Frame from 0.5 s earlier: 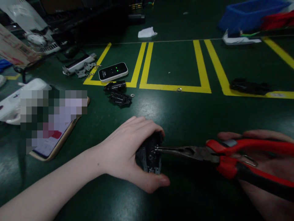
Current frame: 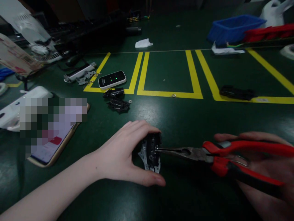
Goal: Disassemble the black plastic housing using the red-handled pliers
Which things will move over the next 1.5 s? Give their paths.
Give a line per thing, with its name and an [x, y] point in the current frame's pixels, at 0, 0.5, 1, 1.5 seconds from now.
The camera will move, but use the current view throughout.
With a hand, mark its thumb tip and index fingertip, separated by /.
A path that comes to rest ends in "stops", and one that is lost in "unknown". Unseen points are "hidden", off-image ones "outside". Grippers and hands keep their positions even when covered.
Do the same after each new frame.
red-handled pliers: [221, 157] [219, 159] [220, 159] [230, 157]
right hand: [281, 178]/[244, 137] [276, 181]/[243, 141] [272, 180]/[242, 139] [259, 177]/[249, 138]

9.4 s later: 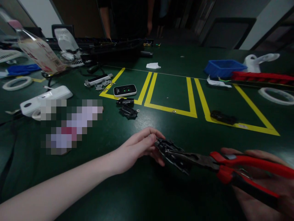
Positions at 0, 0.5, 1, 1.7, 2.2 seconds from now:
black plastic housing: [173, 156] [171, 147] [166, 155] [160, 157] [158, 155]
red-handled pliers: hidden hidden [233, 170] [221, 170] [217, 170]
left hand: [160, 133]/[164, 140] [158, 139]/[161, 139] [160, 159]/[179, 147] [176, 187]/[169, 140] [171, 178]/[172, 140]

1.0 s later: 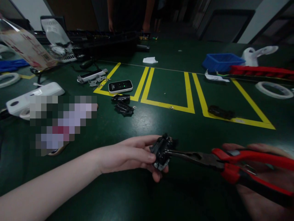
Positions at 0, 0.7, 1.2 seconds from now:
black plastic housing: [163, 152] [157, 155] [155, 152]
red-handled pliers: [230, 165] [218, 165] [215, 165]
left hand: [156, 157]/[176, 144] [173, 185]/[166, 136] [168, 175]/[169, 136]
right hand: [256, 191]/[262, 158] [256, 177]/[237, 147] [255, 185]/[245, 153]

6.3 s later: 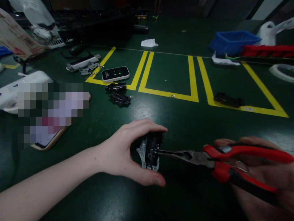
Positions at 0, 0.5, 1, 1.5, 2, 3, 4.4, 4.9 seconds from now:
black plastic housing: [150, 150] [147, 144] [149, 140] [152, 134] [149, 133] [157, 126] [155, 133] [156, 134]
red-handled pliers: [221, 163] [227, 156] [215, 144] [196, 118] [204, 118] [196, 130] [181, 120] [181, 122]
left hand: [163, 183]/[170, 132] [155, 165]/[163, 127] [146, 147]/[161, 120] [160, 145]/[159, 128] [160, 141]/[162, 128] [177, 136]/[174, 122] [173, 153]/[168, 134] [171, 155]/[170, 132]
right hand: [265, 176]/[235, 141] [257, 168]/[240, 138] [253, 145]/[225, 123] [225, 108]/[212, 96] [221, 129]/[228, 98] [204, 144]/[199, 110] [172, 114]/[174, 116] [173, 115]/[175, 119]

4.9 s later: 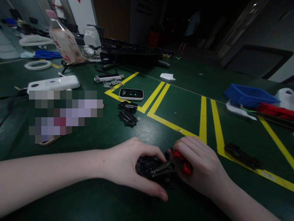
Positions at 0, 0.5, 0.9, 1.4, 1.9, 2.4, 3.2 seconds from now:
black plastic housing: [151, 169] [148, 178] [149, 183] [150, 176] [153, 148] [159, 143] [159, 144]
red-handled pliers: [181, 163] [179, 167] [179, 170] [180, 163] [191, 153] [196, 151] [198, 154]
left hand: [162, 204]/[167, 172] outside/[156, 185] outside/[149, 187] [155, 218]/[155, 184] [165, 168]/[169, 142] [158, 135]/[165, 128] [160, 137]/[166, 134]
right hand: [174, 152]/[175, 157] [174, 156]/[174, 161] [177, 160]/[174, 165] [177, 154]/[176, 159] [188, 149]/[187, 151] [192, 150]/[192, 150] [193, 151]/[195, 153]

